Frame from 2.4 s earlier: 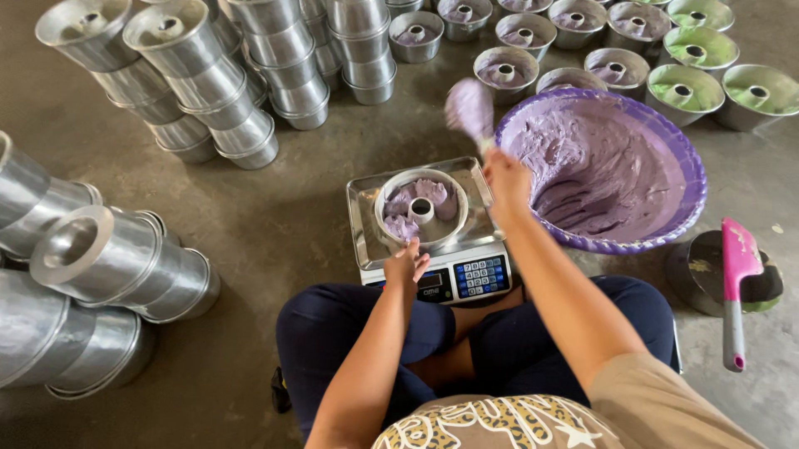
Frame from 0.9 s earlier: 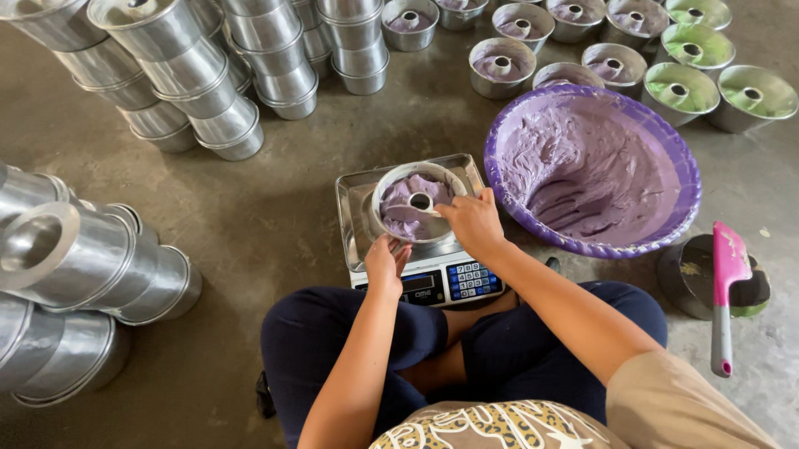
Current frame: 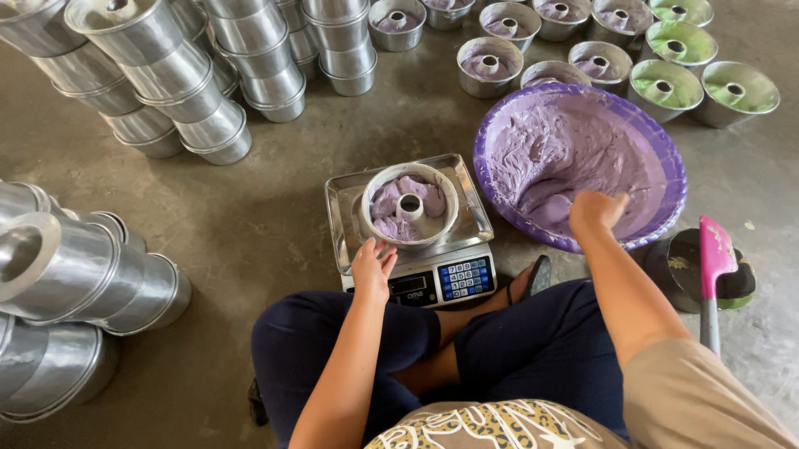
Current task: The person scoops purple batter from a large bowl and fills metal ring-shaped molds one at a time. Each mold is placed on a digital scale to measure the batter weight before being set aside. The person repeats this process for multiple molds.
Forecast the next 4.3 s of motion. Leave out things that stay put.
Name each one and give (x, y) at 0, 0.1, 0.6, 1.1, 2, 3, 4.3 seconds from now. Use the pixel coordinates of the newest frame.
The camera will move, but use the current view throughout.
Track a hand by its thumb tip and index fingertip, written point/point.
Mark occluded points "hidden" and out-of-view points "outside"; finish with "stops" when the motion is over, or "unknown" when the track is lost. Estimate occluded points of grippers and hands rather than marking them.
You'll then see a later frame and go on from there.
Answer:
batter-coated plastic paddle spoon: (561, 208) (549, 199) (396, 202) (391, 204) (376, 200) (407, 179) (416, 188)
small metal ring mold: (409, 206) (409, 206) (408, 204) (413, 206) (406, 214) (394, 212) (393, 204)
left hand: (370, 240)/(376, 238) (369, 239)/(373, 237) (385, 232)/(373, 224) (385, 227)/(371, 216) (362, 208)/(365, 203) (377, 243)/(373, 243) (391, 235)/(395, 239)
right hand: (569, 194)/(564, 203) (567, 195)/(569, 204) (410, 208)/(417, 208) (407, 201)/(399, 190) (381, 189)/(380, 180) (423, 165)/(430, 166) (443, 191)/(436, 185)

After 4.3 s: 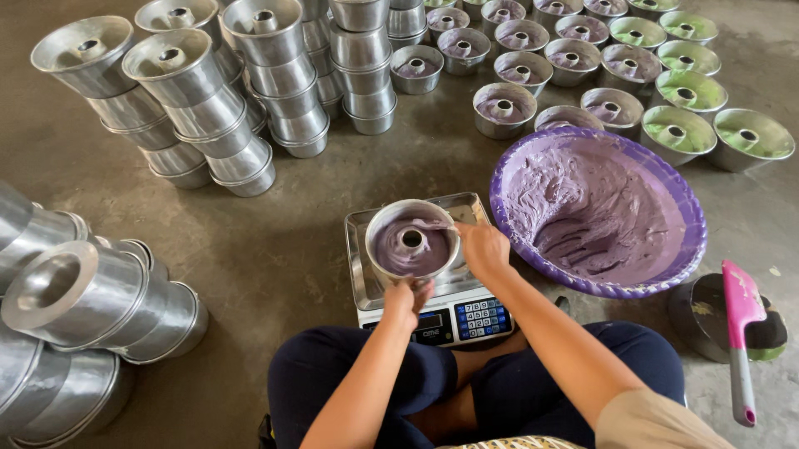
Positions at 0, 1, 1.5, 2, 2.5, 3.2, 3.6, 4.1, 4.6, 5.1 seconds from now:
batter-coated plastic paddle spoon: (436, 226) (447, 141) (478, 115) (474, 118) (415, 192) (338, 215) (239, 240) (213, 241) (221, 242) (256, 218)
small metal ring mold: (412, 241) (409, 188) (435, 145) (438, 96) stops
stack of small metal ring molds: (102, 302) (102, 302) (102, 302) (102, 302) (102, 302) (102, 302) (105, 302) (112, 299) (113, 297) (161, 256)
left hand: (409, 271)/(413, 275) (393, 213)/(388, 213) (447, 155)/(429, 149) (469, 161)/(460, 147) (414, 242)/(411, 233) (263, 271)/(254, 264) (181, 323)/(182, 328) (167, 326)/(176, 328) (170, 327)/(171, 332) (199, 290)/(211, 293)
right hand: (463, 230)/(454, 223) (478, 170)/(474, 161) (492, 144)/(488, 138) (487, 148)/(483, 143) (441, 223)/(431, 226) (367, 244)/(359, 241) (273, 264)/(265, 260) (250, 266)/(243, 262) (257, 267)/(252, 262) (286, 243)/(280, 239)

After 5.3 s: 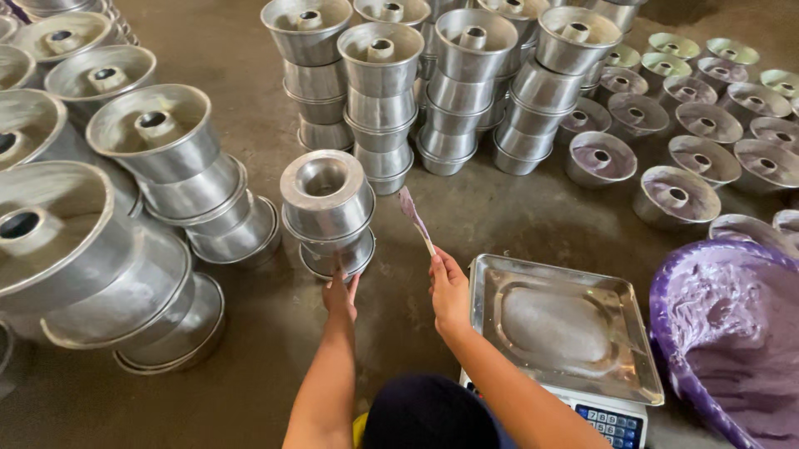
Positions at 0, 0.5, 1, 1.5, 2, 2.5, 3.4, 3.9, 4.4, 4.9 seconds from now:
batter-coated plastic paddle spoon: (417, 220) (455, 210) (443, 209) (316, 225) (239, 282) (264, 248) (225, 225) (266, 229) (353, 232) (440, 245)
stack of small metal ring molds: (330, 213) (384, 179) (398, 161) stops
stack of large metal ring molds: (131, 297) (131, 297) (131, 297) (131, 297) (129, 298) (132, 299) (118, 308) (160, 304) (252, 293) (342, 283)
large metal ring mold: (31, 237) (31, 237) (31, 237) (31, 237) (38, 223) (34, 224) outside (52, 234) (182, 221) (313, 206)
left hand: (336, 258)/(344, 264) (387, 232)/(387, 232) (392, 237)/(387, 237) (264, 293)/(269, 296) (181, 332)/(192, 339) (178, 329)/(190, 336) (177, 333)/(182, 343) (205, 333)/(208, 344) (276, 324)/(275, 331) (348, 318)/(347, 326)
right hand: (436, 258)/(429, 250) (468, 249)/(463, 240) (458, 248)/(452, 238) (344, 262)/(337, 256) (269, 316)/(265, 314) (238, 283)/(252, 293) (176, 264)/(190, 262) (221, 267)/(231, 266) (308, 267)/(324, 266) (391, 271)/(407, 276)

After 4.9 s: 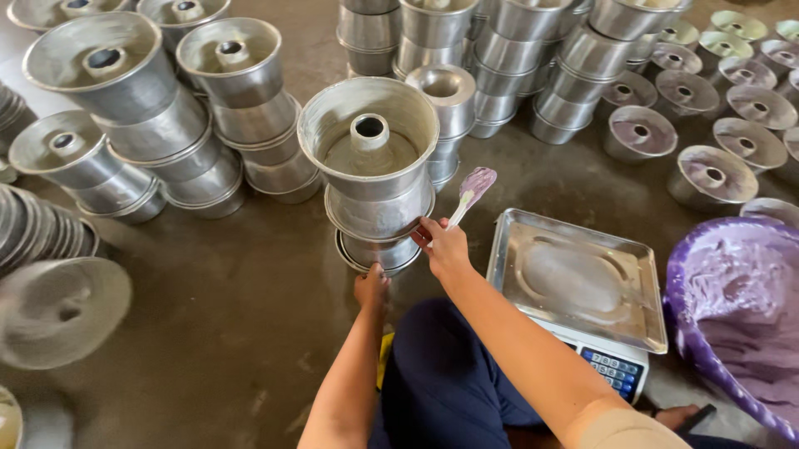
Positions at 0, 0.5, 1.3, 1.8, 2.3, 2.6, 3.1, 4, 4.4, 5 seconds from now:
batter-coated plastic paddle spoon: (471, 196) (505, 208) (510, 207) (508, 196) (511, 195) (506, 189) (521, 189) (748, 333) (727, 332) (703, 367)
stack of large metal ring molds: (378, 221) (408, 224) (410, 222) (411, 222) (412, 210) stops
large metal ring mold: (368, 136) (406, 139) (409, 140) (399, 137) (388, 97) (393, 69) (425, 85) (693, 300) (686, 295) (680, 281)
left hand: (378, 258)/(376, 266) (406, 263)/(405, 270) (363, 253)/(339, 261) (342, 126)/(331, 133) (336, 119)/(340, 120) (345, 114)/(344, 115) (377, 134)/(381, 132) (609, 295)/(599, 295) (605, 286)/(594, 294) (603, 280)/(592, 283)
right hand: (423, 216)/(437, 222) (452, 227)/(466, 234) (453, 228)/(474, 231) (446, 221)/(471, 220) (455, 214)/(473, 219) (454, 214)/(472, 214) (475, 211)/(485, 219) (786, 367)/(776, 365) (772, 358)/(743, 344) (751, 378)/(732, 374)

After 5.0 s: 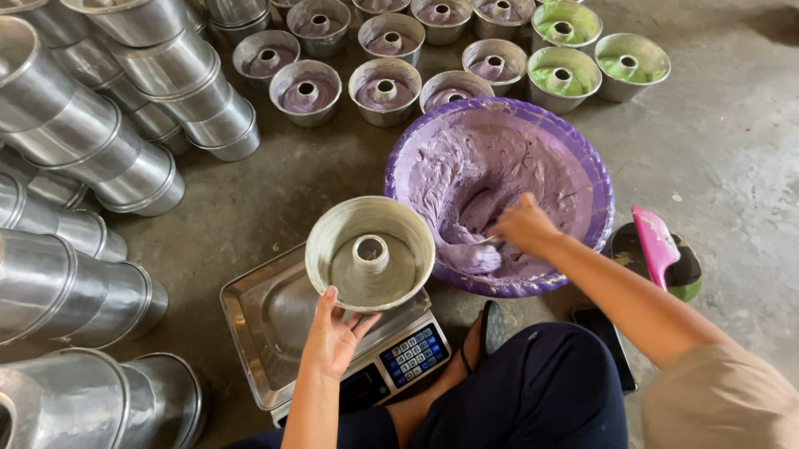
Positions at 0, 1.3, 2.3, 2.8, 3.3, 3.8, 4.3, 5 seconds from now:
batter-coated plastic paddle spoon: (478, 252) (457, 145) (479, 136) (538, 244) (445, 220) (424, 188) (422, 197) (551, 227)
large metal ring mold: (370, 253) (414, 250) (441, 252) (384, 244) (367, 247) (429, 228) (423, 232) (385, 239)
left hand: (331, 290)/(342, 281) (375, 272)/(373, 270) (400, 270)/(411, 266) (344, 279)/(357, 270) (335, 284)/(342, 275) (402, 256)/(404, 258) (396, 268)/(382, 264) (355, 276)/(365, 269)
right hand: (505, 235)/(496, 241) (493, 170)/(490, 155) (518, 171)/(516, 161) (551, 228)/(553, 233) (450, 223)/(445, 228) (475, 186)/(459, 172) (473, 196)/(455, 189) (562, 221)/(563, 225)

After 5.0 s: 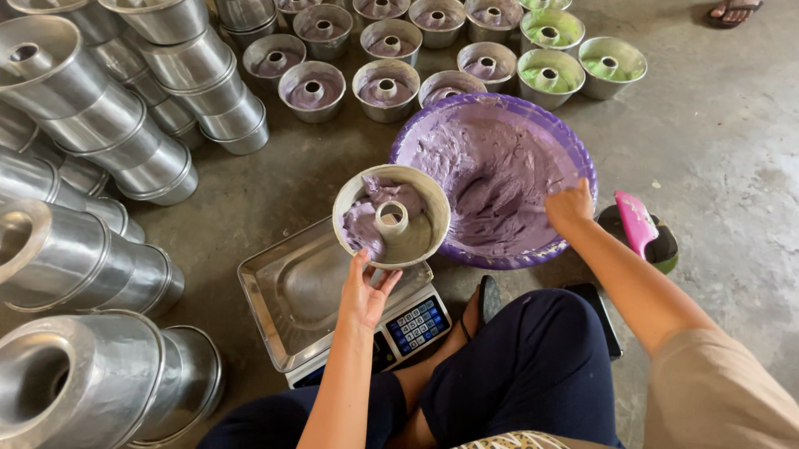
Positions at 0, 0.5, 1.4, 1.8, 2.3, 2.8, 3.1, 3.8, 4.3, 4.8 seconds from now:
batter-coated plastic paddle spoon: (542, 212) (452, 221) (394, 171) (317, 206) (340, 182) (346, 199) (386, 162) (440, 212) (365, 212) (361, 186)
large metal ring mold: (391, 217) (368, 215) (383, 205) (307, 255) (332, 267) stops
left hand: (363, 253)/(371, 250) (344, 255)/(351, 251) (373, 240)/(379, 239) (305, 283)/(309, 286) (303, 300)/(294, 297) (275, 303)/(266, 294) (280, 303)/(272, 296) (282, 297)/(277, 291) (281, 299)/(275, 293) (270, 306)/(265, 300)
right hand: (551, 206)/(553, 210) (457, 217)/(458, 226) (431, 168)/(419, 154) (348, 212)/(350, 205) (370, 209)/(366, 202) (378, 230)/(377, 218) (420, 199)/(417, 186) (462, 205)/(463, 211) (397, 251)/(392, 235) (398, 221)/(389, 224)

